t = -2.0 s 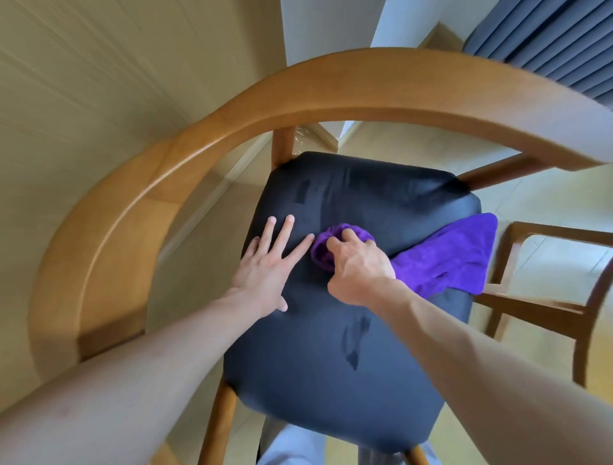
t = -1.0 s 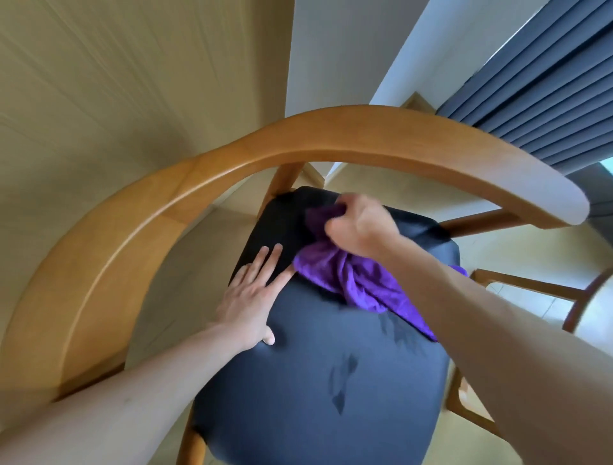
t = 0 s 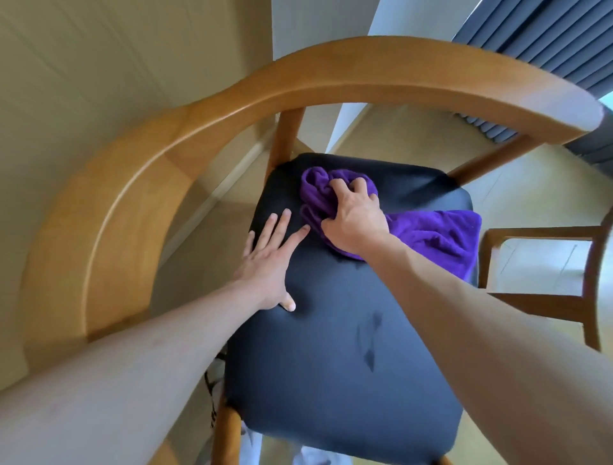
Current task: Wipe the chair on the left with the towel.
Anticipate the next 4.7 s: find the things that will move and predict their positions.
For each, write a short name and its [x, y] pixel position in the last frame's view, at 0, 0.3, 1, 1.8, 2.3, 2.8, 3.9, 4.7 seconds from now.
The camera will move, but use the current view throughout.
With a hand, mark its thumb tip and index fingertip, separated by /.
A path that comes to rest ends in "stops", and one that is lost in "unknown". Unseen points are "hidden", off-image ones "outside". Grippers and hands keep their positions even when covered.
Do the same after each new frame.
purple towel: [393, 226] [386, 260] [346, 235] [369, 232] [331, 226] [323, 229] [320, 228] [368, 241]
left hand: [290, 305]/[302, 220] [290, 304]/[300, 220] [292, 307]/[303, 222] [279, 316]/[284, 252] [262, 304]/[285, 253] [257, 304]/[286, 254] [274, 336]/[287, 278] [284, 368]/[294, 302]
right hand: [327, 219]/[332, 189] [329, 275]/[337, 260] [321, 205]/[299, 194] [307, 254]/[288, 228] [292, 187]/[286, 160] [277, 190]/[260, 175] [276, 207]/[257, 180] [341, 277]/[315, 262]

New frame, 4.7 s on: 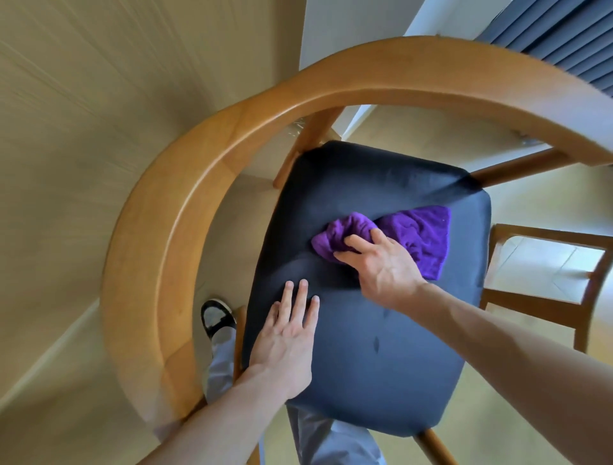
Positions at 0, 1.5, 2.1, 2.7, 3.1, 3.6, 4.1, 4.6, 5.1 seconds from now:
purple towel: [388, 238] [445, 279] [488, 323] [503, 301] [475, 329] [474, 271] [488, 297] [443, 328] [374, 344]
left hand: [299, 346]/[313, 288] [307, 328]/[325, 290] [361, 316]/[413, 279] [355, 314]/[413, 279] [365, 313]/[419, 280] [365, 311]/[421, 281] [359, 291]/[401, 265] [360, 290]/[399, 263] [320, 267]/[370, 248]
right hand: [358, 269]/[335, 252] [408, 315]/[407, 275] [492, 298]/[499, 269] [507, 290]/[511, 263] [452, 344]/[458, 326] [461, 272]/[477, 250] [486, 260]/[478, 258] [401, 325]/[434, 306] [374, 310]/[371, 314]

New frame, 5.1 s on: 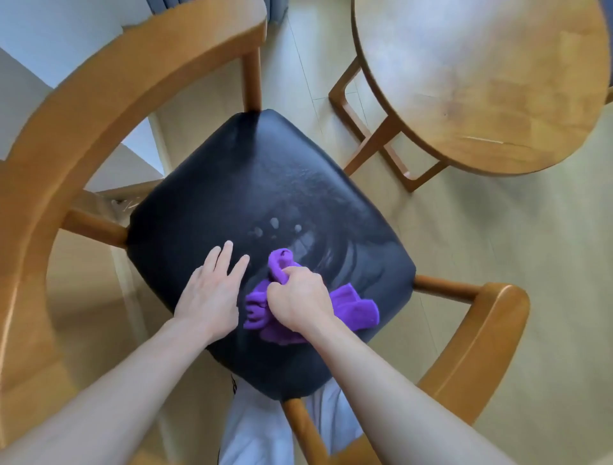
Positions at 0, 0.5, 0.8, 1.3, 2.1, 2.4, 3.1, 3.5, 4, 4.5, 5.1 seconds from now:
purple towel: [303, 307] [307, 296] [302, 264] [285, 295] [339, 272] [371, 277] [370, 267] [373, 290] [366, 294] [354, 293] [357, 310]
left hand: [231, 300]/[243, 248] [222, 292]/[233, 240] [217, 282]/[215, 239] [207, 285]/[217, 243] [233, 285]/[261, 242] [299, 263]/[316, 229] [308, 253]/[340, 221] [302, 252]/[350, 225] [301, 252]/[349, 225] [302, 254]/[349, 226] [301, 262]/[351, 228]
right hand: [279, 289]/[280, 295] [269, 309]/[270, 273] [293, 235]/[291, 209] [261, 316]/[252, 286] [342, 278]/[332, 249] [354, 288]/[377, 258] [365, 242]/[386, 221] [386, 262]/[400, 264] [374, 292]/[405, 278] [331, 298]/[367, 266] [349, 299]/[383, 286]

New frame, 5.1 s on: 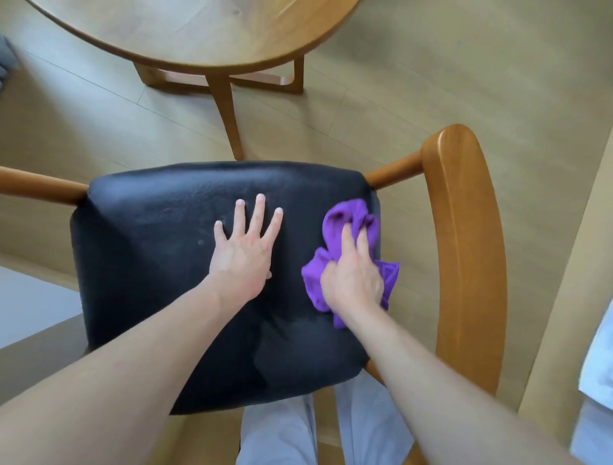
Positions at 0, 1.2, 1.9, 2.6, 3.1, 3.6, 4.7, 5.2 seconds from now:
purple towel: [348, 261] [346, 267] [338, 261] [339, 351] [288, 261] [329, 300] [322, 313] [309, 316]
left hand: [270, 270]/[275, 205] [269, 272]/[277, 204] [267, 271]/[274, 205] [236, 333]/[242, 272] [219, 358]/[221, 294] [264, 355]/[208, 340] [405, 449]/[342, 458] [409, 449]/[353, 448]
right hand: [334, 259]/[348, 221] [361, 236]/[383, 210] [332, 252]/[348, 214] [307, 379]/[336, 334] [251, 243]/[240, 222] [315, 297]/[305, 289] [323, 335]/[282, 357] [281, 348]/[245, 381]

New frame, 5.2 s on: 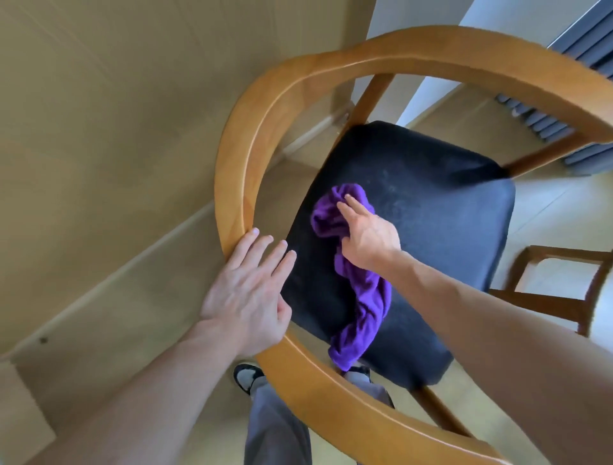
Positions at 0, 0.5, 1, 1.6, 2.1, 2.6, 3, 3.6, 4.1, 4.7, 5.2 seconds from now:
purple towel: [358, 273] [348, 319] [340, 305] [336, 299] [336, 267] [348, 300] [344, 302] [371, 317] [398, 232] [397, 256] [378, 300]
left hand: [278, 297]/[283, 255] [277, 298]/[279, 262] [277, 297]/[283, 257] [282, 300]/[274, 238] [330, 356]/[303, 302] [317, 350]/[284, 296] [310, 351]/[273, 297] [311, 351]/[278, 299] [336, 353]/[328, 288] [336, 354]/[325, 293] [333, 354]/[315, 289]
right hand: [349, 241]/[339, 203] [351, 312]/[326, 301] [306, 316]/[286, 284] [313, 299]/[280, 283] [307, 241]/[295, 228] [353, 339]/[318, 333] [333, 339]/[301, 331] [370, 357]/[341, 355] [401, 193]/[386, 164] [396, 200]/[381, 183] [364, 299]/[336, 299]

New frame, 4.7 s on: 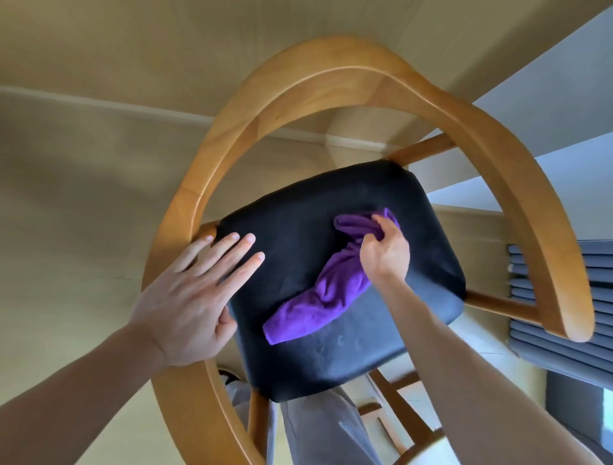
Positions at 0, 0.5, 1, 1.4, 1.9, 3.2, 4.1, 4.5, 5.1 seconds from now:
purple towel: [335, 280] [291, 299] [268, 339] outside outside [228, 422] [218, 420] [224, 422] [227, 442]
left hand: [220, 303]/[255, 252] [218, 301]/[250, 241] [255, 304]/[270, 299] [234, 429]/[255, 409] outside [237, 375]/[235, 368] [233, 387]/[255, 352] [225, 330]/[228, 309] [223, 332]/[221, 321]
right hand: [372, 238]/[373, 216] [281, 288]/[261, 270] [238, 387]/[226, 337] outside outside [281, 457]/[273, 443] [276, 456]/outside [246, 428]/[243, 435] [262, 447]/[283, 458]

